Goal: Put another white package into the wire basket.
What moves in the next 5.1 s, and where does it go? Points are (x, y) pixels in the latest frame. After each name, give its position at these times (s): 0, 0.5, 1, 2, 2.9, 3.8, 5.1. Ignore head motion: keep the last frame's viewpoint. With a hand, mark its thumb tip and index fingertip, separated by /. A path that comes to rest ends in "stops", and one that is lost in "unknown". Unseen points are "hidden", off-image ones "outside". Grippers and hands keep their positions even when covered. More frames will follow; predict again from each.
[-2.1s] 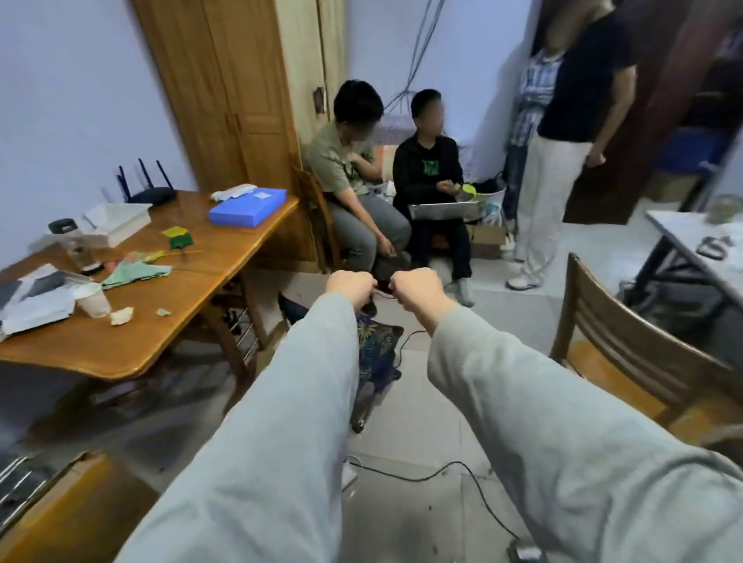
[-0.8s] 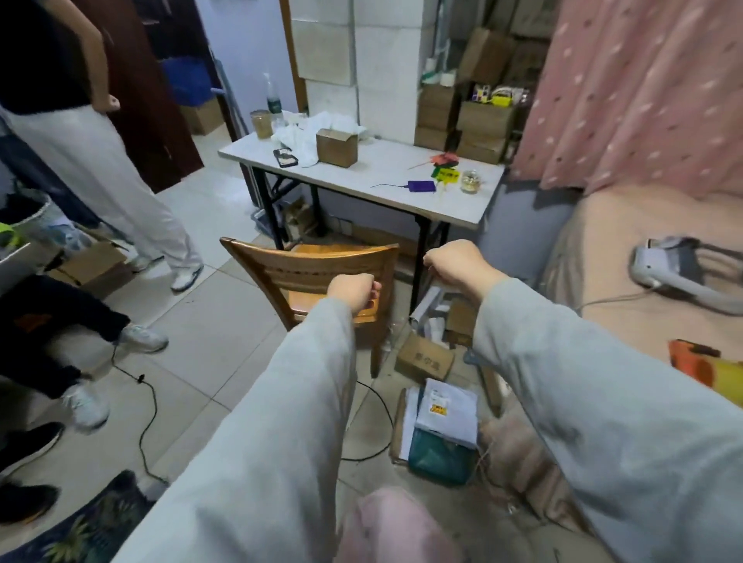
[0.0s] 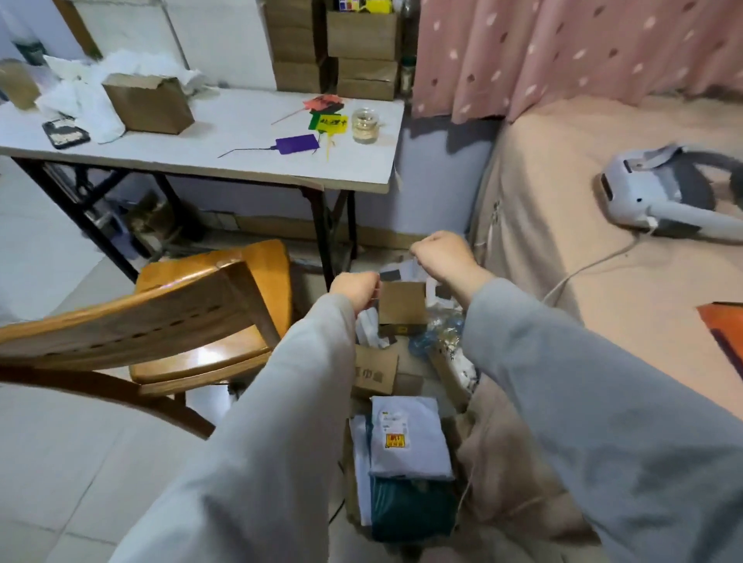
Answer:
white package with yellow and red sticker: (409, 436) (409, 436) (404, 439) (383, 395) outside hidden hidden
left hand: (374, 280)/(385, 289) (377, 390)/(380, 395) (388, 429)/(386, 429) (340, 368)/(329, 363) unknown
right hand: (414, 253)/(415, 259) (416, 382)/(418, 378) (425, 423)/(435, 422) (404, 360)/(420, 363) unknown

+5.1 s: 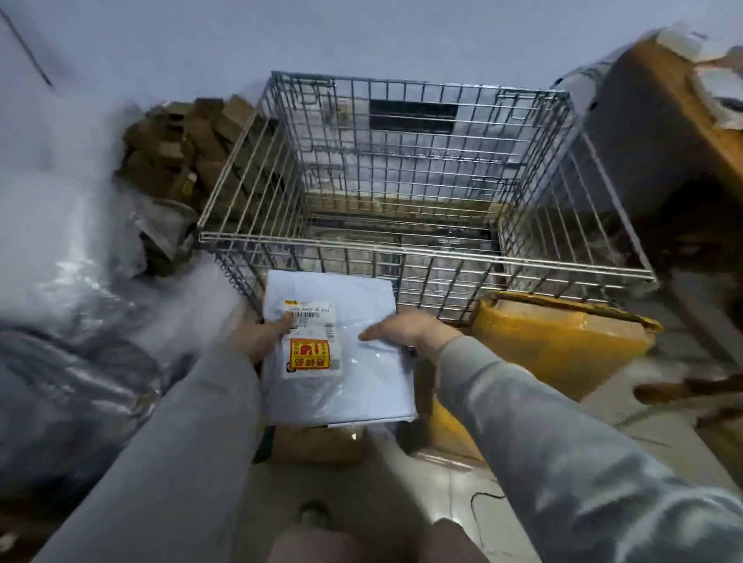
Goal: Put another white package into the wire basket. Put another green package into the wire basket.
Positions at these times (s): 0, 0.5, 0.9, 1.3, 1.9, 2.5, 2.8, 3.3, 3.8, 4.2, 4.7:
white package with yellow and red sticker: (337, 346) (322, 389) (330, 397) (334, 393) (334, 393) hidden hidden hidden hidden hidden hidden
left hand: (301, 308)/(290, 320) (296, 370)/(278, 369) (307, 371)/(289, 369) (315, 339)/(315, 341) (473, 196)/(492, 203) unknown

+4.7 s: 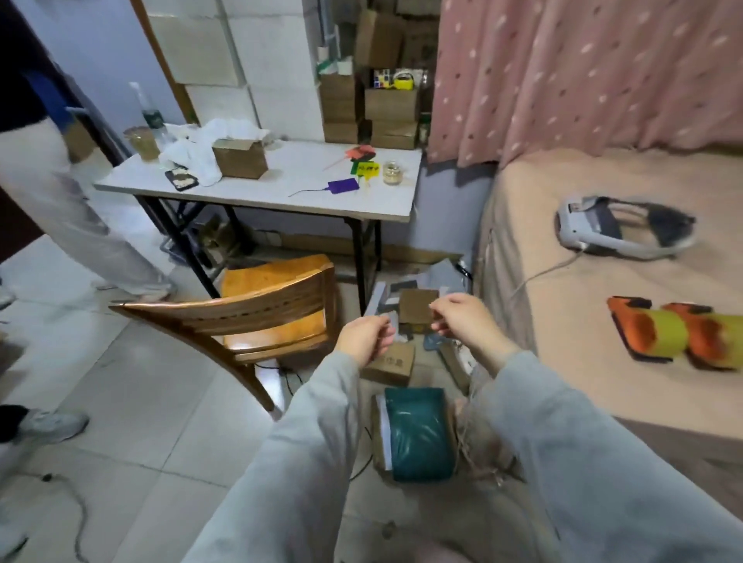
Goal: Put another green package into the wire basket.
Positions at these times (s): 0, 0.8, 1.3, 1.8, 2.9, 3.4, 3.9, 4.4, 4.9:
green plastic package: (418, 433) (421, 434) (428, 435) (400, 393) (331, 346) hidden hidden hidden hidden
left hand: (384, 317)/(391, 324) (414, 404)/(401, 405) (418, 425)/(409, 428) (381, 373)/(386, 376) (237, 323)/(260, 322) unknown
right hand: (431, 305)/(428, 314) (428, 369)/(431, 369) (421, 376)/(422, 379) (405, 358)/(406, 364) (341, 252)/(357, 260) unknown

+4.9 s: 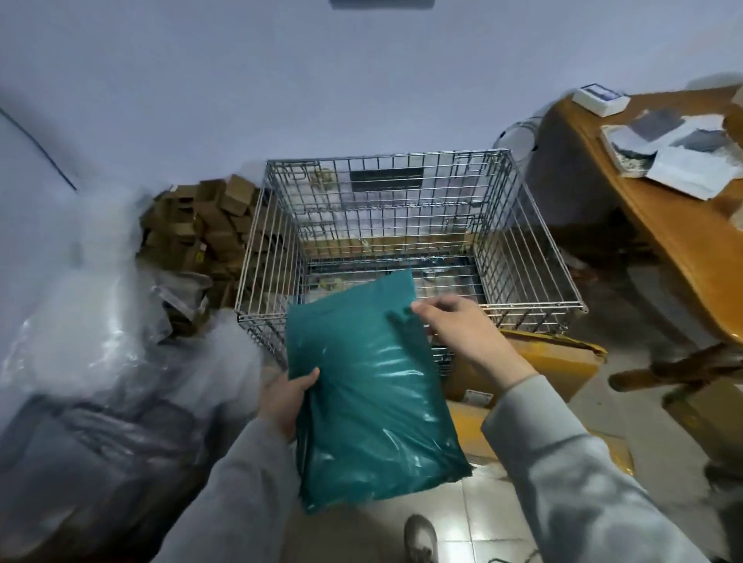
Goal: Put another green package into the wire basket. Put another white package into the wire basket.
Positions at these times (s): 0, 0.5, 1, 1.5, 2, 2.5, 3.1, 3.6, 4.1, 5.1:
green plastic package: (371, 392) (359, 417) (351, 421) (358, 426) (369, 420) (369, 420) hidden hidden hidden hidden
left hand: (321, 371)/(324, 369) (321, 405)/(324, 401) (325, 405)/(324, 409) (337, 415)/(338, 414) (353, 315)/(363, 307) (510, 234)/(566, 230) unknown
right hand: (410, 299)/(411, 313) (356, 340)/(359, 349) (364, 353)/(364, 357) (360, 355)/(360, 361) (363, 313)/(356, 315) (520, 265)/(499, 262) unknown

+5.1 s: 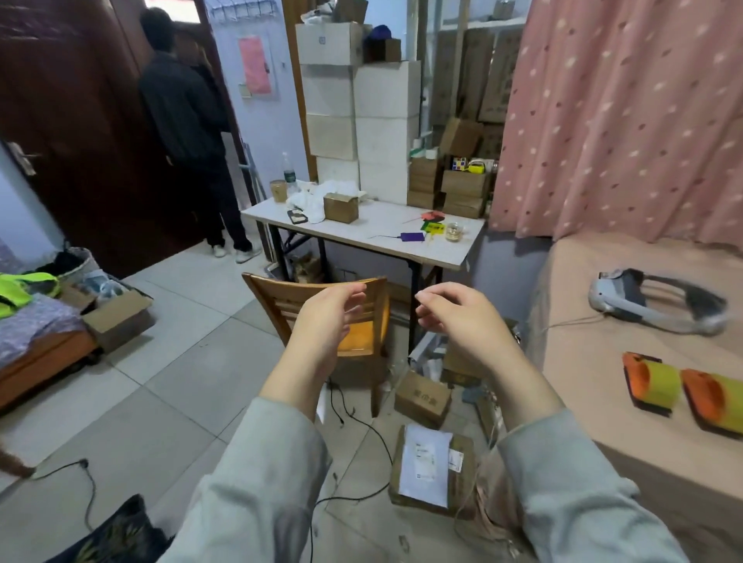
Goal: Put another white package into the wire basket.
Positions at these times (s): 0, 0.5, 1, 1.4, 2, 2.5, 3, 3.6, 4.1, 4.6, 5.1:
thin white package with shipping label: (425, 464) (425, 464) (425, 464) (425, 464) (423, 460) (423, 466) (421, 460) (419, 389) (421, 290) (321, 294) outside
left hand: (360, 286)/(369, 287) (423, 258)/(429, 261) (422, 309)/(429, 310) (417, 379)/(421, 384) (414, 419)/(416, 426) (414, 431)/(408, 442) (411, 433)/(410, 442) (406, 369)/(403, 377) (404, 265)/(401, 281) (278, 278)/(270, 289) outside
right hand: (418, 288)/(413, 296) (453, 254)/(449, 259) (466, 301)/(463, 302) (443, 371)/(445, 366) (431, 411)/(431, 410) (432, 441)/(433, 443) (434, 442)/(433, 446) (430, 373)/(438, 378) (438, 267)/(442, 275) (335, 247)/(336, 257) (51, 556)/(74, 556)

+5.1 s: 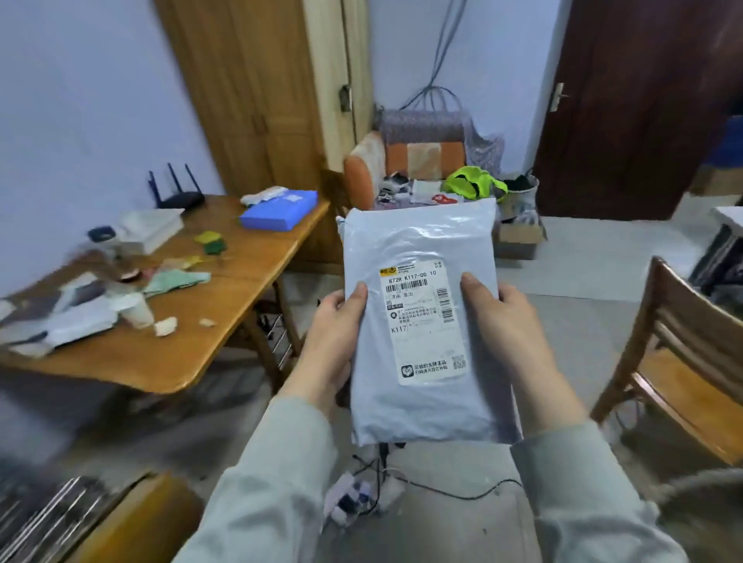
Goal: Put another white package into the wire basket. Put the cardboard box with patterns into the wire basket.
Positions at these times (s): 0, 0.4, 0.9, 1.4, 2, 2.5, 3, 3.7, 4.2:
thin white package with shipping label: (425, 323) outside outside outside outside outside outside outside hidden
left hand: (365, 283)/(375, 293) outside outside outside outside outside outside outside outside
right hand: (469, 270)/(466, 285) outside/(17, 437) outside outside outside outside outside outside outside

